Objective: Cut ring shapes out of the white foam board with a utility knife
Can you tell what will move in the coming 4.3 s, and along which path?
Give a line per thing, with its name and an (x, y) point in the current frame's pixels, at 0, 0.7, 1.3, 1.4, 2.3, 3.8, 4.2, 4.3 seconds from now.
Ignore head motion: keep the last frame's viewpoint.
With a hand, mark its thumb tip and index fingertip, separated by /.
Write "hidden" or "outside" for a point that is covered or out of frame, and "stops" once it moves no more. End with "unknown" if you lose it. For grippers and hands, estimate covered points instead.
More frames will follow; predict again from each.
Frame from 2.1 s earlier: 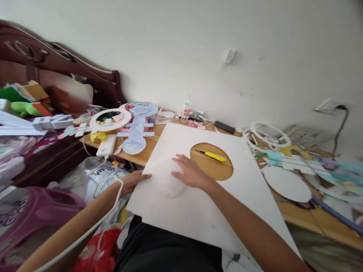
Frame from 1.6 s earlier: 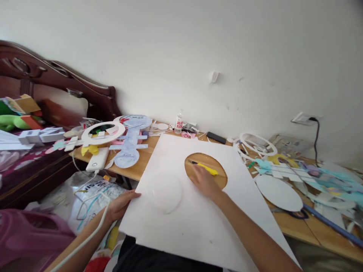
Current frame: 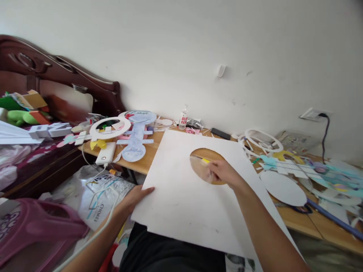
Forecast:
white foam board with a round hole: (203, 189) (201, 187) (208, 186) (210, 183) (230, 163) (215, 162) stops
yellow utility knife: (205, 161) (205, 161) (210, 170) (204, 182) (229, 193) (203, 212) (201, 211) (200, 210)
clear round plastic lid: (200, 169) (173, 162) (153, 157) stops
left hand: (154, 187)/(155, 191) (145, 187)/(152, 191) (156, 198)/(158, 185) (157, 200)/(158, 187) (187, 197)/(186, 184) (193, 201)/(195, 199) (191, 201)/(192, 198) (191, 201)/(192, 198)
right hand: (206, 163)/(207, 170) (202, 188)/(200, 178) (209, 173)/(206, 165) (206, 189)/(201, 177) (221, 197)/(224, 188) (202, 224)/(199, 206) (200, 227)/(198, 207) (200, 228)/(198, 207)

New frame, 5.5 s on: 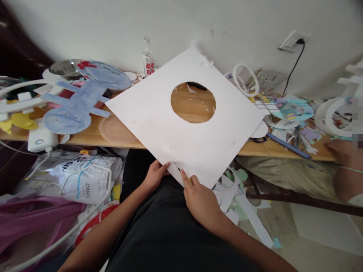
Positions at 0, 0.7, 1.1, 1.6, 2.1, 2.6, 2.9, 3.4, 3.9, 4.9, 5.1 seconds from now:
yellow utility knife: (182, 175) (188, 179) (190, 178) (195, 179) (199, 181) (197, 179) (197, 179) (197, 179) (199, 179) (204, 176) (205, 176)
right hand: (188, 188)/(182, 171) (194, 192)/(185, 176) (197, 191)/(187, 175) (202, 191)/(191, 177) (205, 190)/(193, 176) (200, 188)/(190, 175) (201, 188)/(190, 175) (203, 189)/(192, 176) (206, 189)/(194, 177) (214, 185)/(200, 176) (214, 184)/(201, 175)

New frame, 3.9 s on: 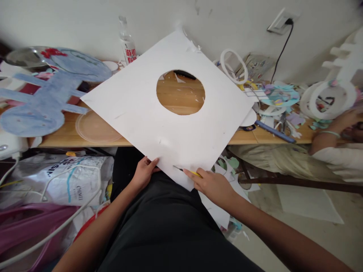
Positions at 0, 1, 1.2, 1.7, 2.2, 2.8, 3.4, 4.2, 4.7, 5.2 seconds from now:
yellow utility knife: (190, 172) (195, 169) (196, 169) (198, 167) (202, 165) (206, 161) (208, 156) (209, 148) (207, 145) (207, 141)
right hand: (197, 182)/(185, 171) (204, 177)/(191, 170) (205, 176)/(191, 169) (208, 173)/(194, 167) (214, 167)/(198, 165) (217, 164)/(201, 162) (219, 155)/(206, 158) (217, 147)/(207, 150) (214, 142)/(205, 148) (215, 137)/(205, 143)

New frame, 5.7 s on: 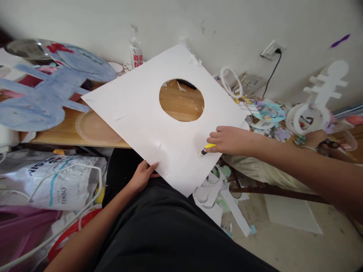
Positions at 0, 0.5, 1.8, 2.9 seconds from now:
white foam board with a round hole: (176, 119) (176, 123) (224, 103) (175, 66)
yellow utility knife: (209, 147) (226, 161) hidden (228, 170)
left hand: (158, 163)/(158, 159) (156, 160)/(160, 158) (164, 170)/(163, 154) (90, 181)/(91, 167)
right hand: (216, 146)/(208, 149) (220, 164)/(221, 157) unknown

